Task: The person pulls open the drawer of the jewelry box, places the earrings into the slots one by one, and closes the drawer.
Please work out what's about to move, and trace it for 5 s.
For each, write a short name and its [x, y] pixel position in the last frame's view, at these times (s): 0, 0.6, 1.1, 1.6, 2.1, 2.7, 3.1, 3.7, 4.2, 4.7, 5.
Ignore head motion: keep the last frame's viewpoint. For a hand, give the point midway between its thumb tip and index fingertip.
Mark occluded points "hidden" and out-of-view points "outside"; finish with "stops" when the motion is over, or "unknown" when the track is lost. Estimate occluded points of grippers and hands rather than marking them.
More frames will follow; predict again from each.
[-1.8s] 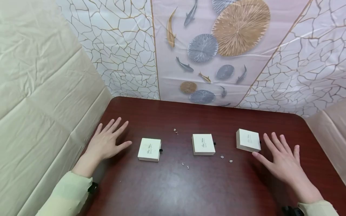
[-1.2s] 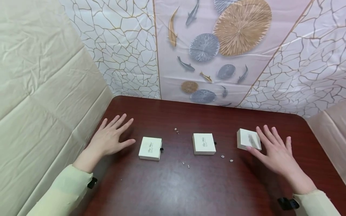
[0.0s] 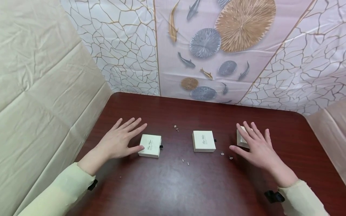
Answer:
cream jewelry box with sliding drawer: [150, 146] [150, 146] [150, 146] [150, 146] [152, 146] [152, 145] [154, 144] [155, 138] [155, 133] [155, 129] [155, 128]
left hand: [149, 136] [155, 142] [157, 148] [157, 151] [159, 152] [159, 151] [160, 149] [161, 143] [161, 138] [162, 133] [161, 132]
right hand: [236, 135] [226, 137] [218, 140] [212, 142] [204, 144] [195, 146] [192, 147] [186, 146] [184, 143] [180, 137] [176, 133]

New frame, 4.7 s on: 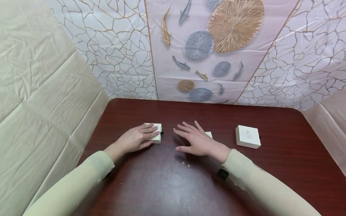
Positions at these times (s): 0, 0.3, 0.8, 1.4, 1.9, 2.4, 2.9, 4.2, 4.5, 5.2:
right hand: [178, 139] [175, 135] [170, 130] [167, 131] [166, 132] [166, 131] [166, 132] [172, 133] [174, 133] [178, 134]

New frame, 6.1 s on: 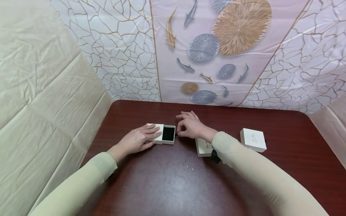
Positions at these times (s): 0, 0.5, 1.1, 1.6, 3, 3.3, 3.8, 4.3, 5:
small white flower stud earring: hidden [178, 132] [177, 131] [177, 131] [181, 127] [180, 126] [174, 127] [171, 130] [170, 132]
right hand: [183, 133] [184, 129] [183, 131] [182, 131] [186, 126] [184, 124] [179, 126] [175, 129] [174, 130]

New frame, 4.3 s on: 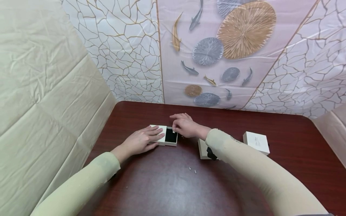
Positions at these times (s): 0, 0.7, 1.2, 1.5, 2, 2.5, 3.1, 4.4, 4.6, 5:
right hand: [178, 130] [177, 132] [177, 133] [177, 133] [178, 132] [178, 132] [177, 131] [188, 135] stops

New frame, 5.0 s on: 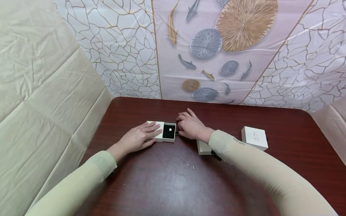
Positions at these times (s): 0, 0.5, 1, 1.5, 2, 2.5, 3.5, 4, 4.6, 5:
small white flower stud earring: [178, 132] [178, 132] [181, 130] [183, 130] [182, 129] [185, 130] [181, 128] [175, 130] [171, 133] [170, 135]
right hand: [185, 132] [185, 131] [187, 129] [189, 129] [188, 128] [189, 130] [186, 128] [180, 129] [176, 132] [175, 134]

